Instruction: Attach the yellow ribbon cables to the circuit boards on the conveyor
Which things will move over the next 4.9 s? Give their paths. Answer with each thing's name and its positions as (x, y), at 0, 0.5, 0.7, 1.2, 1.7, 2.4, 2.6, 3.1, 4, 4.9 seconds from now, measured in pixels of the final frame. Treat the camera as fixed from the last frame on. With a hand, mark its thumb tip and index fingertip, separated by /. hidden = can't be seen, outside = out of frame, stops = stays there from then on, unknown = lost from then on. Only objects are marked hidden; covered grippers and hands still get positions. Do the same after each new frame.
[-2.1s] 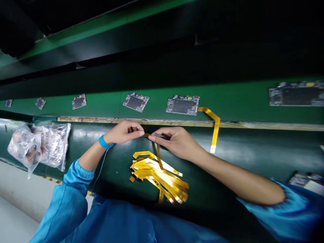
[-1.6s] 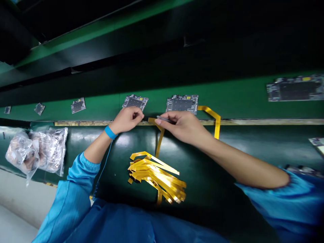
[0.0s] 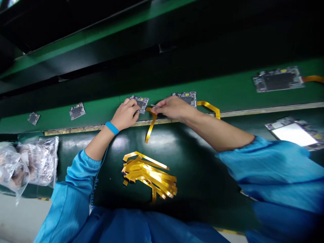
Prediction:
yellow ribbon cable: (153, 121) (157, 120) (159, 120) (166, 122) (171, 122) (179, 120) stops
yellow ribbon cable: (145, 157) (145, 157) (145, 157) (145, 157) (145, 157) (133, 156) (133, 159) (138, 149) (133, 115) (133, 114)
metal tweezers: (158, 106) (162, 105) (164, 105) (166, 102) hidden hidden hidden (144, 137) (133, 101) (131, 101)
dark circuit board: (138, 104) (142, 104) (143, 103) (147, 102) (151, 101) (154, 105) stops
dark circuit board: (77, 111) (77, 111) (77, 111) (77, 111) (77, 111) (77, 111) (77, 111) (77, 111) hidden (110, 107)
left hand: (136, 112)/(138, 112) (142, 120)/(148, 112) (146, 122)/(150, 114) (149, 121)/(153, 115) (155, 120)/(158, 115) (125, 127)/(126, 127) (123, 132)/(124, 131) (128, 141)/(124, 145) (114, 106)/(114, 108) (115, 116)/(117, 110)
right hand: (149, 111)/(151, 113) (151, 110)/(155, 111) (154, 110)/(157, 112) (163, 103)/(160, 106) (167, 103)/(164, 105) (137, 154)/(136, 154) (140, 154)/(142, 156) (135, 141)/(142, 143) (122, 106)/(128, 107) (123, 107)/(127, 105)

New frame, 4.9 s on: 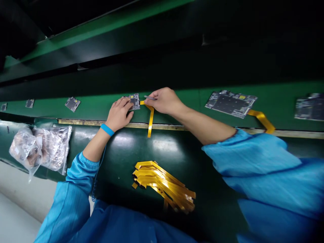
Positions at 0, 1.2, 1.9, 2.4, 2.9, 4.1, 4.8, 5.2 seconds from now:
yellow ribbon cable: (152, 113) (163, 112) (165, 113) (175, 115) (188, 123) (226, 117) stops
yellow ribbon cable: hidden hidden hidden hidden hidden (157, 175) (140, 123) (131, 118)
metal tweezers: (151, 98) (158, 96) (161, 96) (162, 96) hidden (143, 161) (138, 106) (131, 101)
dark circuit board: (130, 102) (138, 101) (140, 102) (145, 101) (155, 101) (179, 108) stops
dark circuit board: (72, 104) (72, 104) (72, 104) (72, 104) (72, 104) (99, 107) (101, 107) (103, 107)
left hand: (130, 112)/(133, 106) (136, 114)/(141, 106) (144, 119)/(150, 110) (148, 118)/(158, 111) (155, 118)/(166, 112) (98, 112)/(106, 98) (110, 109)/(110, 109) (113, 108)/(114, 109)
right hand: (140, 103)/(146, 102) (152, 100)/(154, 104) (156, 100)/(156, 103) (162, 96)/(159, 99) (167, 101)/(168, 102) (142, 164)/(142, 165) (124, 112)/(133, 114) (121, 108)/(126, 109)

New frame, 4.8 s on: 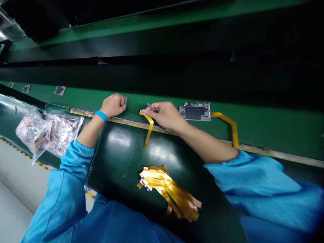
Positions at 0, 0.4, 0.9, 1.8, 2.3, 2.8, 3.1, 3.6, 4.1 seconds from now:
yellow ribbon cable: (151, 125) (141, 119) (139, 119) (145, 118) (147, 118) (150, 117) (151, 117) (158, 119) (166, 121)
metal tweezers: (152, 108) (145, 103) (141, 103) (146, 103) (148, 103) (150, 102) (151, 102) hidden hidden
dark circuit board: (120, 101) (123, 102) (126, 103) (128, 104) (129, 104) (131, 105) (131, 106) (136, 107) (140, 107)
left hand: (121, 106)/(121, 107) (124, 106)/(125, 107) (124, 115)/(128, 108) (127, 117)/(132, 108) (129, 118)/(134, 108) (133, 120)/(138, 111) (139, 125)/(142, 115) (143, 125)/(149, 116) (149, 124)/(156, 116)
right hand: (138, 112)/(145, 116) (133, 107)/(137, 109) (136, 106)/(136, 108) (141, 106)/(141, 109) (143, 106)/(143, 109) (144, 106)/(145, 108) (146, 106)/(146, 108) (152, 102)/(151, 107) (156, 107)/(156, 108)

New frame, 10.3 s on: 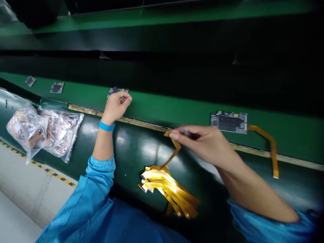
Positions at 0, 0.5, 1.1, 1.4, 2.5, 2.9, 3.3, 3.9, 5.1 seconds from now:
yellow ribbon cable: (177, 149) (173, 106) (146, 104) (145, 105) (157, 107) (167, 109) (173, 111) (222, 122) (222, 122)
metal tweezers: (187, 133) (159, 101) (145, 99) (146, 98) hidden hidden hidden (218, 123) hidden
dark circuit board: (118, 93) (120, 94) (127, 97) (130, 97) (136, 97) (139, 98) (143, 98) (152, 96) (195, 102)
left hand: (129, 99)/(130, 102) (124, 99)/(126, 101) (124, 98)/(127, 99) (127, 99)/(130, 101) (141, 114)/(141, 103) (147, 116)/(145, 103) (150, 117)/(148, 104) (149, 115)/(150, 105) (154, 114)/(156, 105)
right hand: (166, 134)/(165, 137) (145, 101)/(146, 107) (139, 99)/(138, 102) (141, 100)/(140, 103) (147, 100)/(147, 104) (151, 98)/(150, 100) (155, 100)/(152, 103) (207, 121)/(204, 122) unknown

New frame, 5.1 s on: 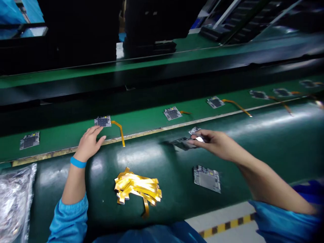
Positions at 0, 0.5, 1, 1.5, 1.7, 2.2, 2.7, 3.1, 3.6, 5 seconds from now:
yellow ribbon cable: hidden hidden hidden (138, 191) (135, 188) (133, 157) (130, 160) stops
metal tweezers: hidden hidden (131, 178) (128, 183) (127, 179) (132, 144) (129, 147) (125, 147) (125, 147) (122, 146)
left hand: (103, 136)/(103, 128) (99, 135)/(101, 128) (104, 141)/(105, 141) (104, 141)/(104, 141) (103, 143)/(104, 143) (107, 151)/(112, 153) (109, 153)/(114, 155) (108, 152)/(112, 153) stops

